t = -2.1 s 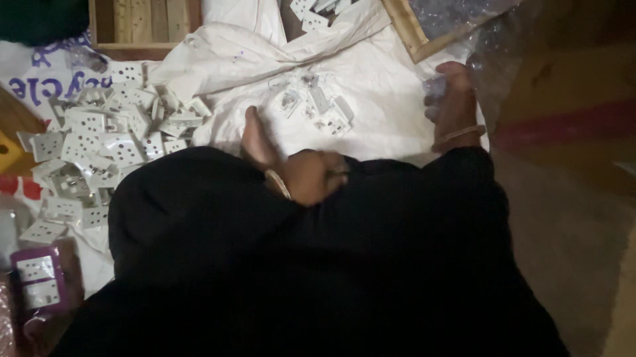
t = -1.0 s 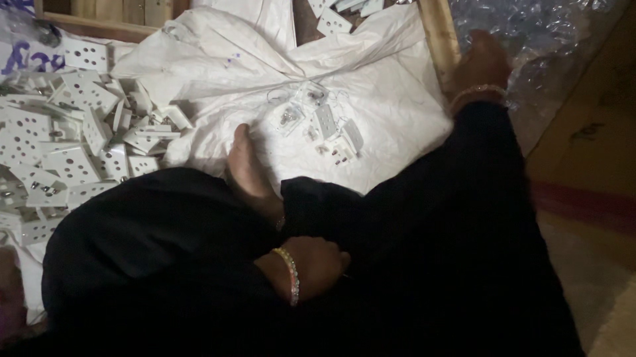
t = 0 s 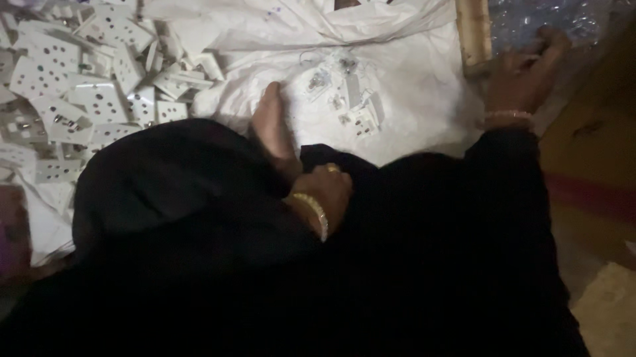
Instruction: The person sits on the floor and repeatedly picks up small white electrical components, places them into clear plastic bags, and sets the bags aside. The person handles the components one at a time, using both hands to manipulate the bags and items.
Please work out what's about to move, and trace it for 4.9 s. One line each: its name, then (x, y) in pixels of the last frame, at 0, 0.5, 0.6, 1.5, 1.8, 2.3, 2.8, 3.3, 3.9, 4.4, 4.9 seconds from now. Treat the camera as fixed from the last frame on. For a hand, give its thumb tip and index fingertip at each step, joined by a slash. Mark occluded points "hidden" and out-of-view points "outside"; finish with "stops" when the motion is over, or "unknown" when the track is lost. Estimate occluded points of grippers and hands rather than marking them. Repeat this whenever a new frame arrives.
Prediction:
white plug socket adapter: (374, 107) (374, 107) (374, 107) (374, 108) (394, 110) (395, 118) (410, 119) (383, 136) (386, 152) (379, 150) (389, 154)
thin metal tool: hidden hidden hidden (372, 198) (372, 180) (373, 166) (375, 150) (376, 132) (373, 131) hidden hidden
clear plastic wrapper: hidden hidden hidden (376, 107) (396, 106) (393, 113) (390, 120) (385, 129) (389, 145) (382, 142) (393, 143)
left hand: (272, 66)/(283, 60) (273, 62)/(284, 56) (274, 62)/(285, 57) (375, 201)/(363, 186) (368, 197)/(361, 179) (364, 197)/(357, 191) (365, 162)/(363, 156) (379, 150)/(375, 129) (384, 172)/(357, 138) (385, 177)/(355, 162) (388, 178)/(367, 165)
right hand: (504, 54)/(538, 26) (371, 163)/(375, 144) (355, 161)/(357, 145) (374, 128)/(375, 108) (384, 119)/(406, 101) (383, 130)/(395, 112) (392, 120)/(409, 107) (403, 125)/(392, 111) (403, 122)/(386, 128) (390, 124)/(380, 129) (417, 111)/(385, 120)

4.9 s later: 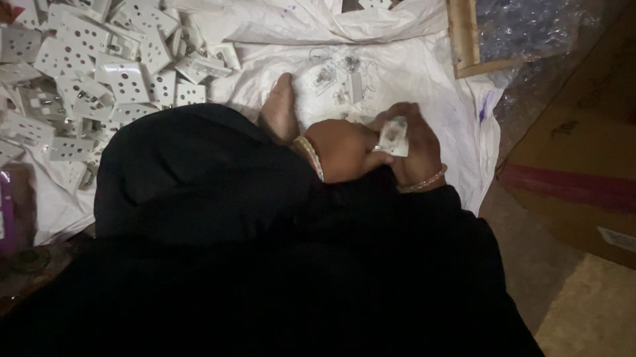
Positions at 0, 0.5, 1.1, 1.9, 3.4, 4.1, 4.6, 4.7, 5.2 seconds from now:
white plug socket adapter: (393, 138) (384, 131) (379, 142) (388, 130) (386, 120) (382, 139) (388, 130) (385, 129) (381, 125)
thin metal tool: hidden hidden hidden hidden (373, 118) (374, 116) (375, 114) (376, 113) (366, 105)
clear plastic wrapper: (394, 132) (384, 128) (378, 139) (387, 127) (385, 114) (371, 117) (381, 114) (380, 112) (378, 105)
left hand: (390, 163)/(368, 153) (388, 149)/(364, 170) (385, 166)/(375, 128) (385, 152)/(373, 129) (378, 133)/(384, 109) (358, 105)/(352, 100) (373, 106)/(362, 103) (380, 125)/(375, 114) (370, 110)/(362, 111)
right hand: (415, 102)/(386, 112) (406, 111)/(390, 115) (394, 107)/(376, 127) (404, 103)/(385, 111) (400, 110)/(392, 99) (389, 117)/(361, 104) (400, 109)/(382, 90) (394, 113)/(379, 90) (387, 113)/(389, 80)

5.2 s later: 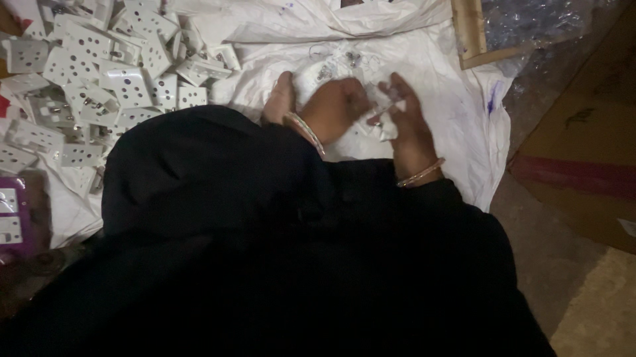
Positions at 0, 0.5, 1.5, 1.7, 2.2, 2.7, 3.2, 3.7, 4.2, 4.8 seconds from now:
white plug socket adapter: (385, 121) (381, 139) (381, 121) (374, 120) (371, 121) (367, 120) (374, 106) (379, 107) (366, 123) (377, 119)
thin metal tool: (369, 101) (360, 94) (367, 83) (367, 83) (366, 85) (354, 82) (351, 71) (358, 79) (351, 87) (354, 92)
clear plastic wrapper: (382, 100) (360, 97) (364, 90) (363, 90) (366, 91) (357, 89) (365, 89) (372, 86) (369, 98) hidden
left hand: (373, 106)/(365, 107) (379, 113)/(370, 91) (377, 104)/(361, 104) (376, 99)/(365, 103) (376, 100)/(361, 107) (372, 94)/(357, 105) (367, 90)/(353, 105) (366, 96)/(357, 105) (363, 96)/(353, 107) (372, 107)/(363, 114)
right hand: (390, 108)/(392, 74) (384, 123)/(379, 79) (375, 118)/(378, 103) (366, 125)/(369, 107) (373, 128)/(371, 107) (366, 129)/(369, 108) (380, 119)/(384, 95) (378, 123)/(386, 100) (361, 135)/(373, 119) (374, 124)/(384, 103)

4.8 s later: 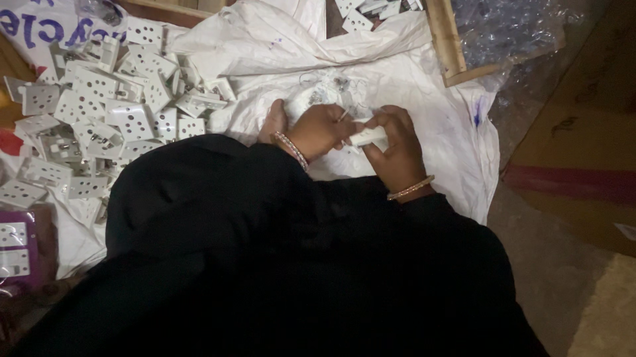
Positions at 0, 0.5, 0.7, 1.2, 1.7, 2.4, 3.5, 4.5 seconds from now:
white plug socket adapter: (368, 137) (363, 118) (364, 126) hidden hidden hidden hidden hidden
white plug socket adapter: (352, 142) (352, 142) (352, 142) (352, 142) (352, 142) (352, 136) (411, 162) hidden
thin metal tool: (345, 113) (337, 99) hidden hidden hidden hidden hidden hidden
left hand: (362, 126)/(354, 133) (357, 118)/(353, 115) (359, 125)/(355, 115) (225, 61)/(215, 45) (314, 157)/(302, 130) (317, 210)/(319, 193) (86, 190)/(57, 164) (164, 91)/(159, 91)
right hand: (366, 141)/(373, 122) (397, 118)/(415, 108) (397, 130)/(410, 112) (404, 131)/(395, 115) (351, 155)/(353, 136) (336, 144)/(329, 131) (376, 122)/(376, 111) (335, 171)/(338, 152)

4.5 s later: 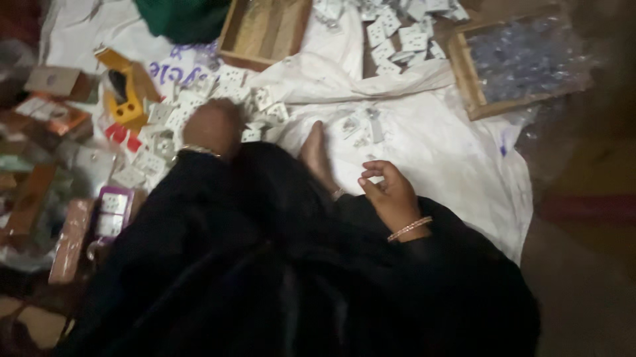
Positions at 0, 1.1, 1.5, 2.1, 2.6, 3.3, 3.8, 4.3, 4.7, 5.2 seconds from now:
white plug socket adapter: (376, 129) (371, 133) (377, 115) (391, 160) (385, 169) (392, 170) (384, 171) (386, 171) (386, 171) (379, 177)
thin metal tool: hidden hidden (360, 102) (366, 131) (373, 158) hidden hidden hidden hidden hidden
clear plastic wrapper: hidden hidden hidden (393, 186) (391, 191) (387, 198) hidden hidden hidden hidden
clear plastic wrapper: hidden (369, 135) (374, 117) (389, 161) (384, 169) (391, 170) (383, 171) (386, 170) (385, 172) (377, 176)
left hand: (234, 108)/(231, 108) (372, 137)/(375, 132) (373, 110)/(366, 116) (357, 161)/(362, 162) (381, 193)/(361, 154) (376, 194)/(362, 187) (381, 186)/(355, 198) (385, 185)/(367, 197) (386, 183)/(356, 209) (386, 198)/(368, 170)
right hand: (359, 182)/(364, 166) (330, 216)/(333, 197) (380, 159)/(383, 154) (401, 151)/(389, 148) (392, 154)/(381, 157) (413, 152)/(379, 155) (401, 155)/(384, 161) (407, 152)/(384, 162) (403, 153)/(386, 163) (397, 152)/(376, 171)

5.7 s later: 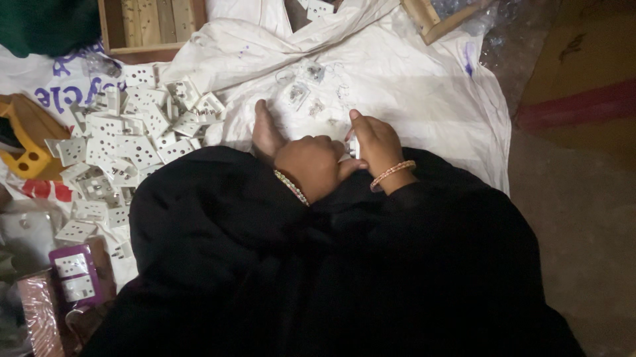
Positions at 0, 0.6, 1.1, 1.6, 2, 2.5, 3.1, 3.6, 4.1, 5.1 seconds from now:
white plug socket adapter: (353, 147) (361, 136) (358, 128) (354, 128) (351, 132) (354, 140) (350, 154) (347, 159) (350, 149) (344, 134)
thin metal tool: hidden (349, 135) (340, 131) (336, 130) (334, 129) (329, 125) (331, 115) (316, 102) (337, 135) (319, 98)
clear plastic wrapper: hidden (367, 152) (362, 145) (359, 145) (358, 149) (360, 160) (362, 172) (359, 176) (361, 166) (358, 165)
clear plastic wrapper: (351, 143) (358, 133) (357, 123) (352, 124) (348, 127) (342, 129) (341, 142) (338, 141) (344, 139) (319, 112)
left hand: (362, 166)/(333, 161) (354, 166)/(334, 141) (348, 140)/(340, 129) (347, 139)/(334, 129) (340, 135)/(333, 131) (329, 130)/(327, 146) (340, 128)/(334, 129) (329, 110)/(319, 113) (348, 144)/(346, 127) (333, 116)/(327, 118)
right hand: (356, 112)/(350, 139) (377, 102)/(354, 125) (373, 108)/(357, 110) (370, 110)/(356, 106) (362, 114)/(349, 107) (356, 118)/(339, 119) (348, 124)/(331, 138) (341, 137)/(320, 146) (355, 118)/(335, 130) (336, 141)/(327, 128)

